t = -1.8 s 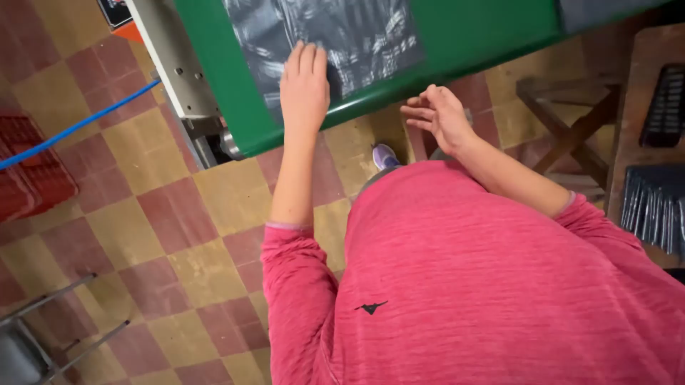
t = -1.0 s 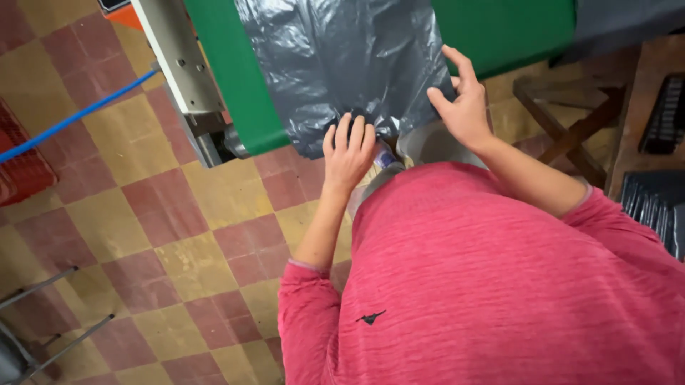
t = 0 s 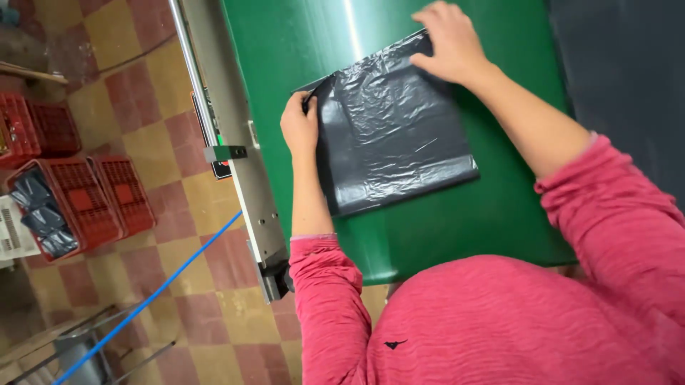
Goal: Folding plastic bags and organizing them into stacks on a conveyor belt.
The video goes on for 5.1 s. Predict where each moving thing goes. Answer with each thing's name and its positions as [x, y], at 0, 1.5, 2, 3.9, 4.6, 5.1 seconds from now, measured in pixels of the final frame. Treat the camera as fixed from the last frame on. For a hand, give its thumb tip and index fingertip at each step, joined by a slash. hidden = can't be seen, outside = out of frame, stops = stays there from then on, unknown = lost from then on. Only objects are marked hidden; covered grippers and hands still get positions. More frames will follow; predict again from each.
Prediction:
dark gray plastic bag: [391, 126] [409, 207] [440, 175] stops
dark gray plastic bag: [626, 80] [626, 80] [626, 80] [683, 93] outside outside
left hand: [313, 96]/[306, 94] [393, 252]/[389, 243] [410, 155]/[391, 157] [635, 89]/[616, 82] [586, 182]/[593, 165] outside/[651, 123]
right hand: [415, 54]/[425, 17] [396, 247]/[382, 236] [458, 181]/[447, 178] outside [667, 194]/[668, 155] outside

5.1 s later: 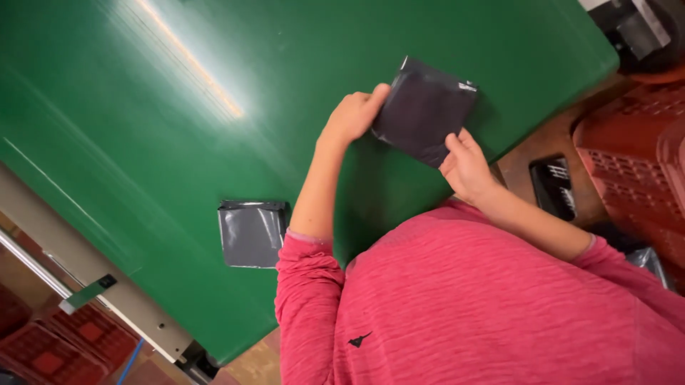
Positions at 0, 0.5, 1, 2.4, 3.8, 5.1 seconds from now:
dark gray plastic bag: [425, 111] [437, 125] [253, 249] [612, 286] hidden hidden
dark gray plastic bag: hidden hidden hidden hidden [235, 306] [277, 328]
left hand: [388, 88]/[383, 113] [403, 126]/[383, 125] [233, 232]/[219, 240] [581, 298]/[581, 268] [262, 314]/[249, 306] [304, 333]/[301, 329]
right hand: [444, 137]/[435, 127] [446, 141]/[453, 122] [273, 235]/[270, 215] [629, 284]/[648, 280] [334, 280]/[333, 277] [332, 281]/[335, 270]

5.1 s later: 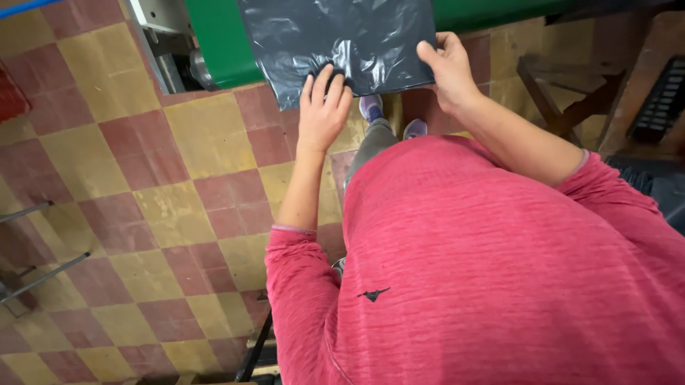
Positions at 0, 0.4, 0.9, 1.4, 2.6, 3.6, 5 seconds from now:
dark gray plastic bag: [342, 43] outside outside outside outside outside outside
dark gray plastic bag: [610, 5] [610, 5] [610, 5] [610, 5] [610, 5] outside outside
left hand: [345, 97]/[346, 89] [295, 124]/[296, 101] outside outside outside outside outside
right hand: [423, 44]/[426, 41] [464, 65]/[456, 57] outside outside [373, 5]/outside [651, 8]/outside outside

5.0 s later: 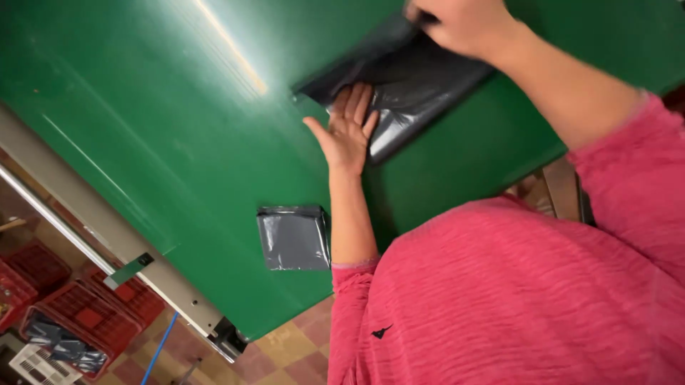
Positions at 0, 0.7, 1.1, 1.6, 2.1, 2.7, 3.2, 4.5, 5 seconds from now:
dark gray plastic bag: [407, 86] [424, 105] [448, 85] [443, 116] [469, 233] [379, 263] [616, 279] hidden hidden
dark gray plastic bag: hidden hidden hidden hidden hidden hidden hidden [263, 291] [245, 287]
left hand: [304, 116]/[350, 84] [411, 179]/[399, 174] [399, 76]/[393, 92] [393, 175]/[381, 169] [451, 225]/[438, 208] [367, 302]/[367, 300] [568, 304]/[570, 281] [307, 314]/[271, 308] [270, 340]/[264, 335]
right hand: [424, 22]/[416, 14] [421, 166]/[404, 151] [471, 107]/[458, 99] [441, 135]/[445, 110] [475, 254]/[501, 238] [394, 265]/[390, 257] [631, 276]/[649, 267] [340, 308]/[312, 300] [327, 294]/[315, 300]

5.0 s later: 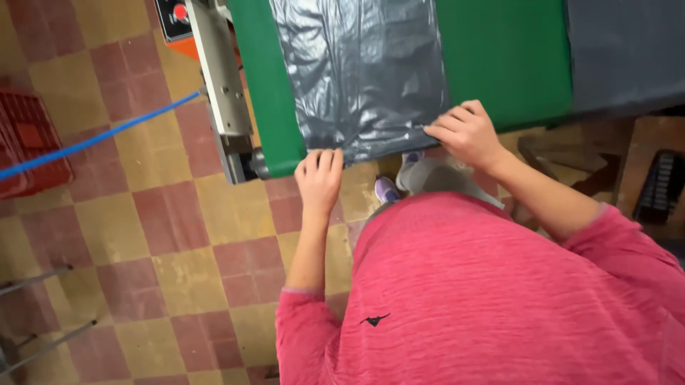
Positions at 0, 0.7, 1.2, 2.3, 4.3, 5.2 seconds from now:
dark gray plastic bag: [364, 70] outside outside [386, 46] [407, 23] [407, 23]
dark gray plastic bag: [628, 53] [628, 53] [628, 53] [628, 53] [559, 5] [565, 11]
left hand: [337, 161]/[339, 147] outside outside [357, 31]/[361, 57] outside outside
right hand: [440, 134]/[429, 130] outside outside [394, 90]/[386, 81] outside outside

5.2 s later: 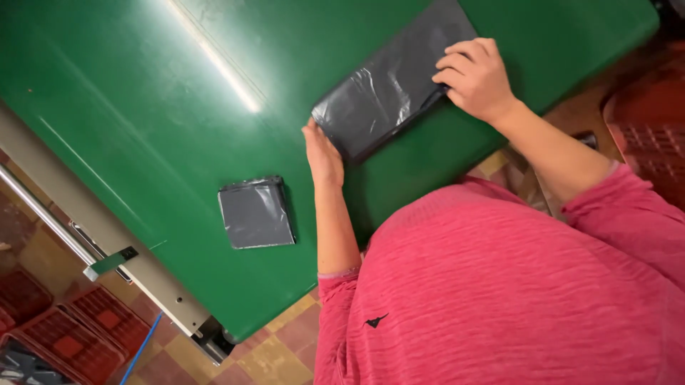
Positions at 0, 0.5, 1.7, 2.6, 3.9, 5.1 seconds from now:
dark gray plastic bag: [257, 213] [257, 213] [282, 239] hidden hidden hidden
dark gray plastic bag: [394, 83] [411, 109] [241, 233] [404, 255] hidden hidden
left hand: [299, 128]/[322, 115] [400, 173]/[389, 171] [232, 225]/[220, 232] [371, 262]/[358, 263] [292, 310]/[273, 306] [294, 307]/[291, 304]
right hand: [450, 83]/[443, 81] [412, 171]/[396, 159] [286, 215]/[280, 190] [436, 223]/[443, 201] [333, 299]/[319, 291] [344, 251]/[345, 250]

